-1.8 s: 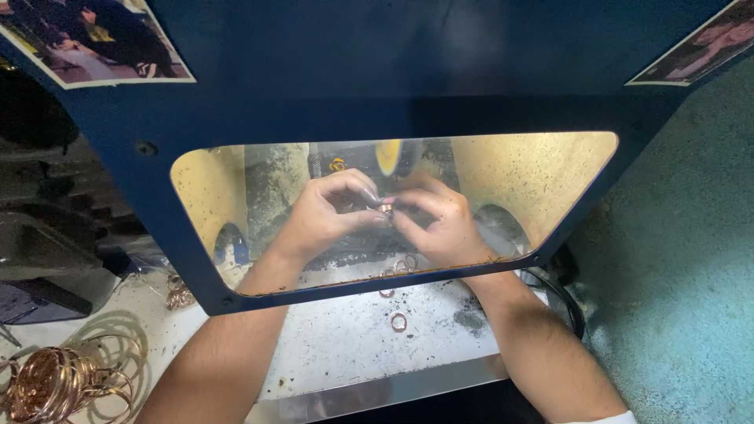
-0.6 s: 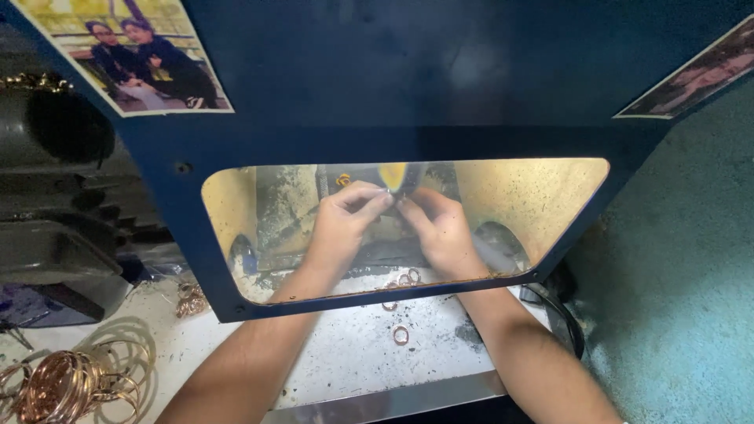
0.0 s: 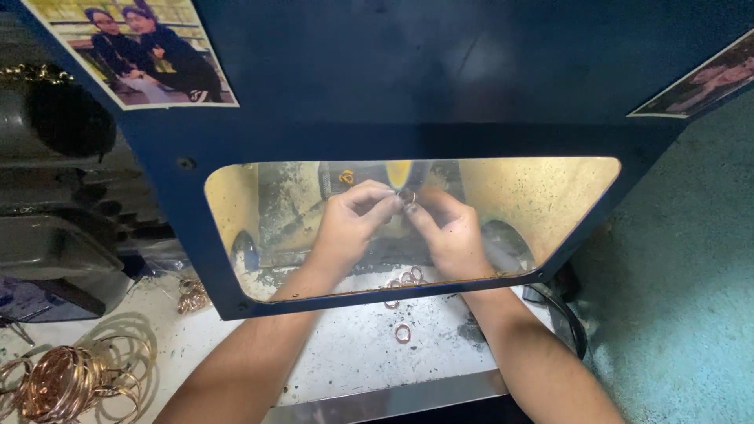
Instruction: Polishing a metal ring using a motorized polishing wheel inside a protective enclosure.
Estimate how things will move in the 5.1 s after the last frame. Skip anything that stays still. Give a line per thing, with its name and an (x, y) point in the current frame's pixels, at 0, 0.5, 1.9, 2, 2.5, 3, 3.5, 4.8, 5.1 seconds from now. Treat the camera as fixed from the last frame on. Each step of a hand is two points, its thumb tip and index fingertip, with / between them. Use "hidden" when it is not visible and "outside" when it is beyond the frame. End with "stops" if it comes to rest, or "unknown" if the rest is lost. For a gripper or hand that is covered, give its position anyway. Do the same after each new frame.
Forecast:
shiny rose-gold ring: (406, 198) (401, 196) (401, 196) (401, 195) (402, 196) (401, 214) (404, 215) (399, 209) (398, 208)
left hand: (404, 199)/(405, 198) (398, 194)/(401, 193) (395, 191)/(401, 195) (395, 191)/(401, 196) (394, 190)/(397, 195) (399, 216)/(398, 214) (401, 221)/(401, 214) (403, 219)/(399, 209) (405, 223)/(400, 218)
right hand: (401, 199)/(399, 202) (400, 193)/(398, 199) (401, 198)/(394, 209) (400, 198)/(393, 210) (400, 194)/(393, 210) (403, 224)/(391, 222) (407, 219)/(396, 220) (406, 209)/(402, 204) (403, 209)/(402, 201)

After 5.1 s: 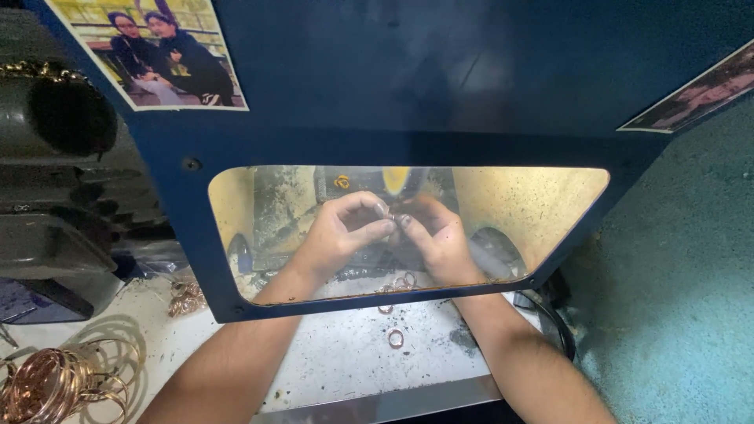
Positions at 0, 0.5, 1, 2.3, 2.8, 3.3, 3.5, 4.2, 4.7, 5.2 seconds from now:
shiny rose-gold ring: (394, 213) (392, 215) (392, 213) (382, 210) (354, 195) (358, 198) (366, 205) (385, 221) (397, 212) (392, 200)
green polishing compound bar: hidden hidden hidden hidden (385, 204) (404, 201) (385, 212) hidden hidden hidden
left hand: (401, 228)/(395, 223) (390, 217)/(389, 215) (388, 212)/(390, 212) (385, 211)/(389, 212) (353, 193)/(360, 198) (358, 194)/(364, 199) (370, 203)/(373, 207) (387, 220)/(387, 229) (402, 221)/(402, 212) (396, 203)/(402, 197)
right hand: (398, 215)/(397, 206) (393, 218)/(391, 209) (394, 217)/(397, 206) (394, 241)/(389, 207) (381, 217)/(401, 198) (401, 205)/(418, 191) (381, 226)/(393, 201) (386, 227)/(389, 210) (395, 210)/(391, 208) (395, 196)/(388, 200)

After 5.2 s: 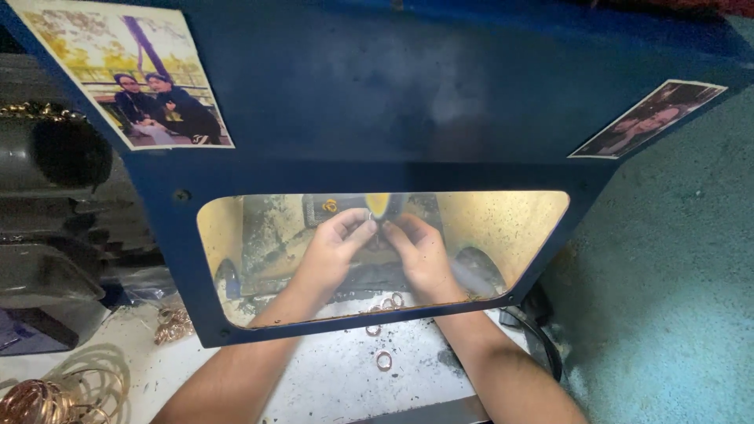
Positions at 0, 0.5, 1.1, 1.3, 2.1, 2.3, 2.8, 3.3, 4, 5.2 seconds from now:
left hand: (381, 225)/(387, 219) (378, 225)/(383, 220) (377, 221)/(386, 221) (377, 224)/(385, 224) (381, 234)/(389, 232) (384, 234)/(388, 231) (378, 224)/(380, 220) (388, 245)/(390, 248) (381, 235)/(381, 225) (376, 228)/(378, 221)
right hand: (380, 219)/(374, 222) (376, 218)/(374, 230) (381, 222)/(384, 228) (382, 223)/(384, 225) (379, 237)/(383, 233) (386, 232)/(387, 225) (374, 223)/(374, 230) (385, 245)/(386, 239) (383, 233)/(384, 224) (380, 221)/(376, 233)

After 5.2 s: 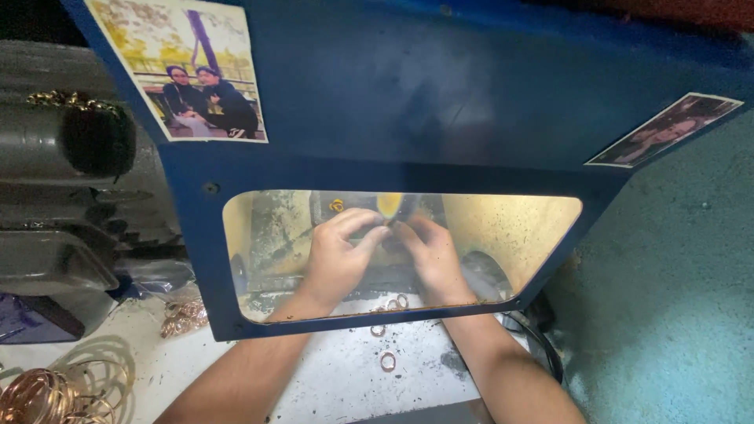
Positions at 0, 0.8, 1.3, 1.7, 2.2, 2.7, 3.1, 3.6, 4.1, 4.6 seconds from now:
shiny rose-gold ring: (389, 224) (381, 231) (373, 226) (366, 218) (362, 212) (365, 216) (375, 225) (390, 232) (392, 233) (388, 223)
left hand: (385, 228)/(388, 222) (381, 241)/(379, 239) (374, 237)/(370, 238) (371, 228)/(367, 229) (369, 219)/(362, 220) (372, 225)/(364, 226) (379, 231)/(376, 235) (386, 238)/(384, 229) (384, 234)/(386, 225) (384, 223)/(387, 220)
right hand: (389, 222)/(384, 234) (386, 246)/(383, 229) (387, 245)/(384, 222) (377, 250)/(403, 220) (372, 233)/(390, 216) (363, 265)/(370, 238) (380, 243)/(387, 230) (393, 234)/(394, 230) (393, 233)/(394, 228) (392, 221)/(387, 227)

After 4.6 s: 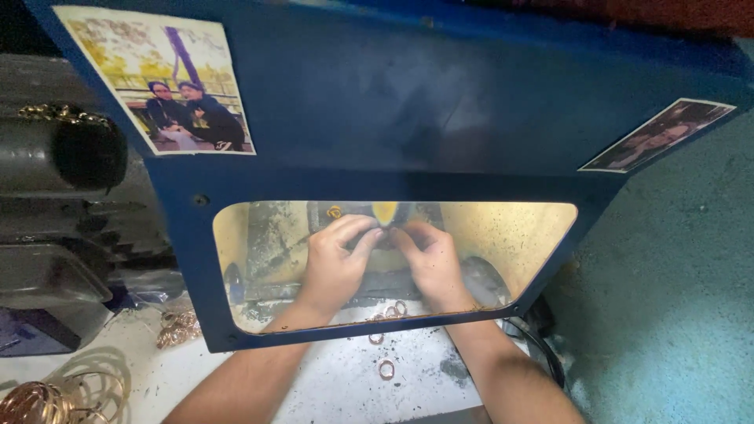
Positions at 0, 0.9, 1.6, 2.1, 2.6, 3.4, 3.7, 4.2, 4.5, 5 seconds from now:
shiny rose-gold ring: (385, 230) (388, 231) (392, 241) (386, 230) (397, 245) (385, 229) (390, 241) (391, 242) (391, 243) (390, 233)
left hand: (380, 229)/(383, 226) (380, 233)/(384, 229) (388, 243)/(390, 238) (379, 228)/(383, 227) (393, 246)/(392, 241) (379, 232)/(384, 229) (385, 243)/(388, 235) (386, 246)/(387, 240) (385, 247)/(386, 240) (385, 236)/(384, 226)
right hand: (389, 228)/(384, 233) (388, 230)/(386, 234) (397, 241)/(397, 240) (391, 228)/(389, 229) (399, 245)/(397, 240) (388, 233)/(387, 234) (394, 243)/(393, 237) (392, 238)/(390, 235) (394, 242)/(394, 239) (386, 231)/(384, 233)

